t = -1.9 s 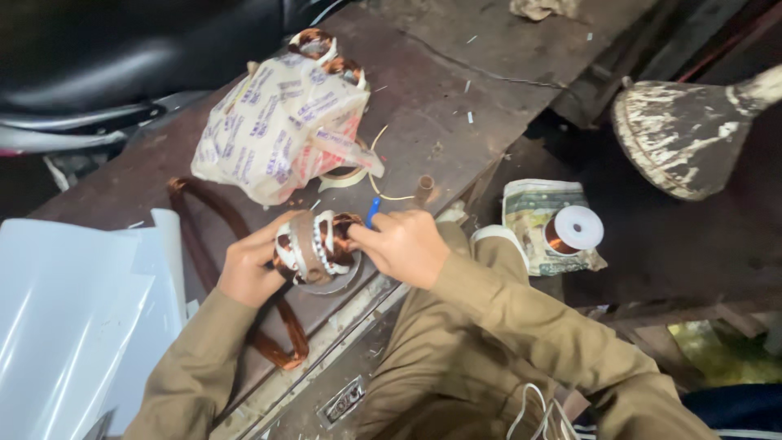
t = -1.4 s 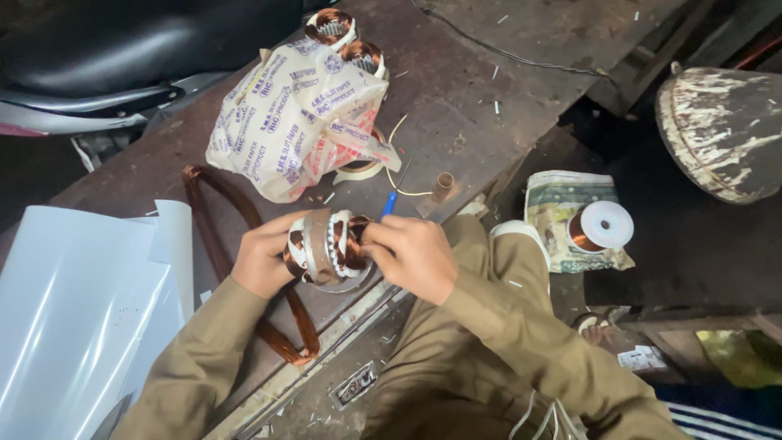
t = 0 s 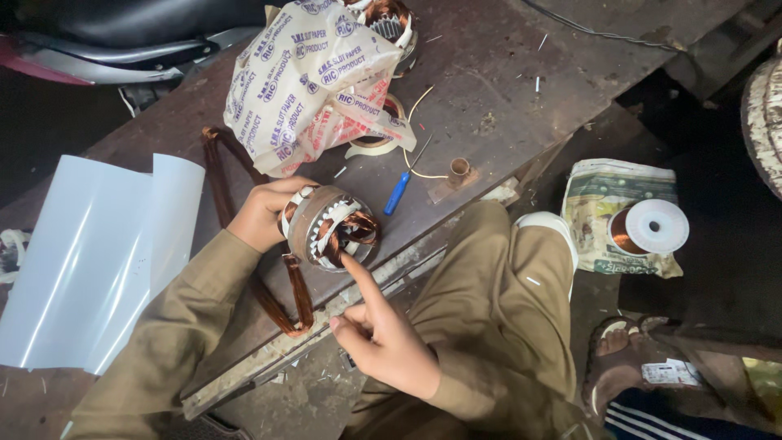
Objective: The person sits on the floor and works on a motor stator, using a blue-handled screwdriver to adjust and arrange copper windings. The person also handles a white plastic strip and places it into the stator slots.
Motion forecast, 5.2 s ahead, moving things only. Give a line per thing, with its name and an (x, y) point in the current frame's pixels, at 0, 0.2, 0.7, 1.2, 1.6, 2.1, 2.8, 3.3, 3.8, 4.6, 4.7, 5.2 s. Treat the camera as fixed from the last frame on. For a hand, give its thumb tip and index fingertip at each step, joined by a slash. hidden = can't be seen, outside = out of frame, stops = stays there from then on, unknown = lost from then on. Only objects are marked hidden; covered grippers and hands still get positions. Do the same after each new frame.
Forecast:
right hand: (334, 326)/(344, 258) (349, 292)/(351, 249) (361, 249)/(357, 237) (366, 236)/(356, 220) (368, 238)/(364, 222) (379, 248)/(367, 232) (381, 243)/(374, 227) (371, 236)/(371, 226) (368, 238)/(366, 229) (385, 238)/(375, 220) (383, 241)/(373, 221) (380, 245)/(368, 227)

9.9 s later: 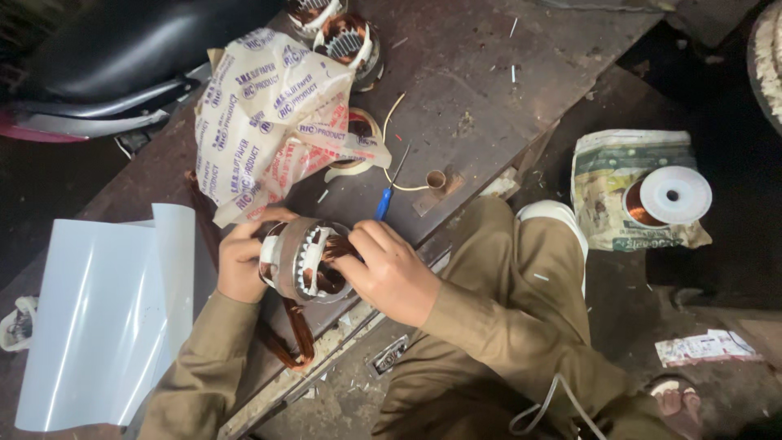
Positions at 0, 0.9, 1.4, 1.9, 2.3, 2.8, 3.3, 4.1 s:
left hand: (296, 257)/(295, 241) (287, 259)/(288, 240) (297, 255)/(298, 237) (302, 257)/(302, 236) (292, 257)/(288, 238) (301, 261)/(299, 242) (269, 267)/(276, 242) (283, 267)/(286, 248)

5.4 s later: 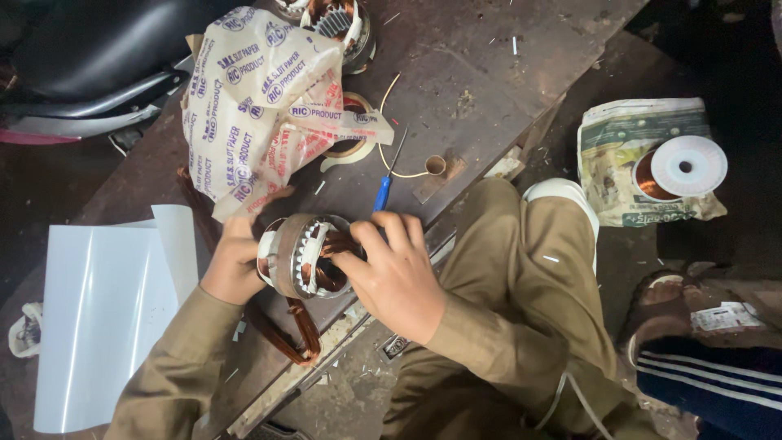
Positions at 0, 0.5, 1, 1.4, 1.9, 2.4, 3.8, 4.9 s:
left hand: (294, 263)/(295, 241) (307, 261)/(307, 246) (285, 266)/(283, 245) (270, 277)/(273, 254) (276, 261)/(284, 237) (282, 262)/(282, 241) (276, 269)/(283, 251) (286, 258)/(297, 232)
right hand: (349, 275)/(337, 256) (350, 274)/(342, 254) (350, 276)/(338, 259) (353, 275)/(344, 260) (350, 281)/(337, 255) (356, 273)/(338, 257) (357, 275)/(348, 258) (391, 224)/(391, 210)

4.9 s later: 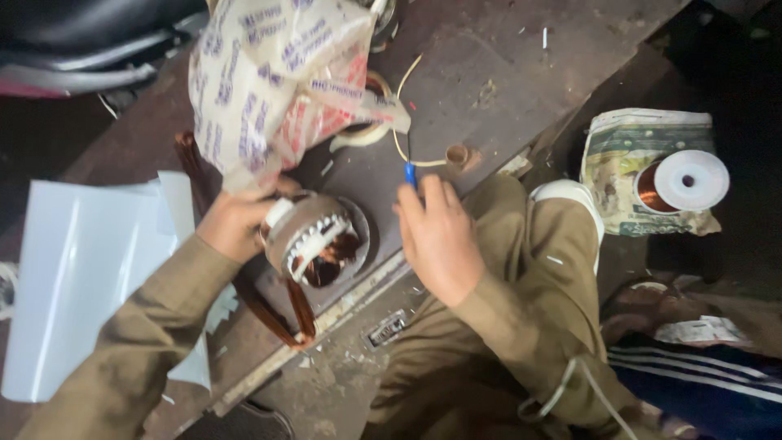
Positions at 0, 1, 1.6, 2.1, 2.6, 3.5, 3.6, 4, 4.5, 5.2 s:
motor stator with copper windings: (310, 238) (316, 220) (320, 221) (320, 221) (325, 194) (320, 205) (319, 205) (314, 212) stops
blue-handled screwdriver: (411, 171) (369, 310) (334, 283) (350, 283) (350, 283) (329, 283) (326, 285) (330, 276) (343, 289) (351, 267)
left hand: (284, 235)/(299, 209) (286, 218)/(291, 197) (290, 214)/(295, 200) (293, 212)/(292, 202) (300, 179)/(295, 178) (302, 200)/(314, 168) (300, 203)/(312, 170) (300, 208)/(308, 174) (302, 207)/(310, 175) (303, 212)/(314, 177)
right hand: (400, 209)/(402, 195) (394, 348)/(383, 329) (344, 315)/(329, 295) (354, 322)/(333, 299) (362, 323)/(349, 312) (331, 300)/(326, 294) (328, 302)/(325, 296) (342, 309)/(341, 304) (354, 323)/(355, 315) (347, 302)/(338, 290)

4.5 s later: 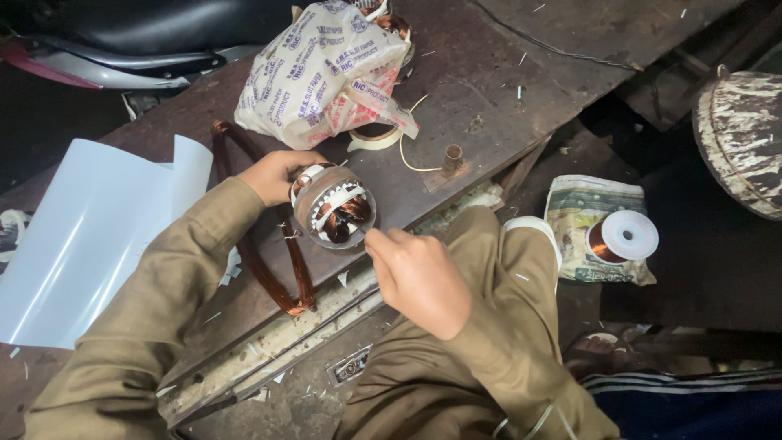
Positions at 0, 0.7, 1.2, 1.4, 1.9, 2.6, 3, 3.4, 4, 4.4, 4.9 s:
blue-handled screwdriver: (363, 232) (367, 226) (362, 235) (366, 231) (357, 226) (351, 226) (355, 227) (360, 245) (358, 237) (357, 235) (366, 262)
left hand: (321, 196)/(333, 173) (321, 200)/(336, 175) (320, 202)/(334, 173) (317, 205)/(334, 175) (316, 201)/(333, 176) (316, 202)/(333, 181) (322, 196)/(337, 178) (325, 197)/(331, 185) (321, 200)/(334, 182) (317, 197)/(336, 177) (330, 187)/(348, 168)
right hand: (372, 253)/(373, 247) (361, 251)/(357, 236) (372, 266)/(363, 246) (378, 259)/(373, 246) (364, 229)/(365, 228) (353, 231)/(357, 230) (371, 241)/(370, 237) (370, 254)/(367, 246) (359, 260)/(348, 237) (368, 262)/(361, 243) (363, 253)/(349, 224)

